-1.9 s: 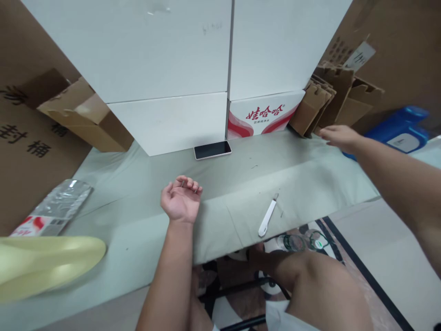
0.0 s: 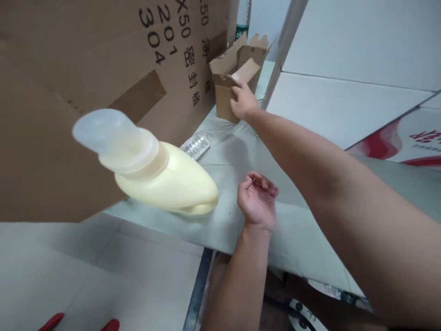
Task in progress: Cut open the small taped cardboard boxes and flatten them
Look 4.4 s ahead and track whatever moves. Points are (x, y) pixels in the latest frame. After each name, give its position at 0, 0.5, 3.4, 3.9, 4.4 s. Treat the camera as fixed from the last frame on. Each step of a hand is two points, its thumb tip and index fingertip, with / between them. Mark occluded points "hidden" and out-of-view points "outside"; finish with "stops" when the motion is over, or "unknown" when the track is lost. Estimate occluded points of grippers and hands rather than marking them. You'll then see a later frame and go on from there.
small taped cardboard box: (235, 81) (253, 111) (348, 196) (340, 188) hidden
white utility knife: (386, 268) (386, 268) (386, 268) (386, 268) (368, 244)
left hand: (253, 177)/(256, 181) (253, 183)/(253, 185) (298, 208)/(291, 180) (309, 207)/(299, 190) unknown
right hand: (230, 102)/(228, 93) (279, 148)/(272, 139) (358, 249)/(346, 221) (381, 230)/(361, 228) (378, 244)/(381, 248)

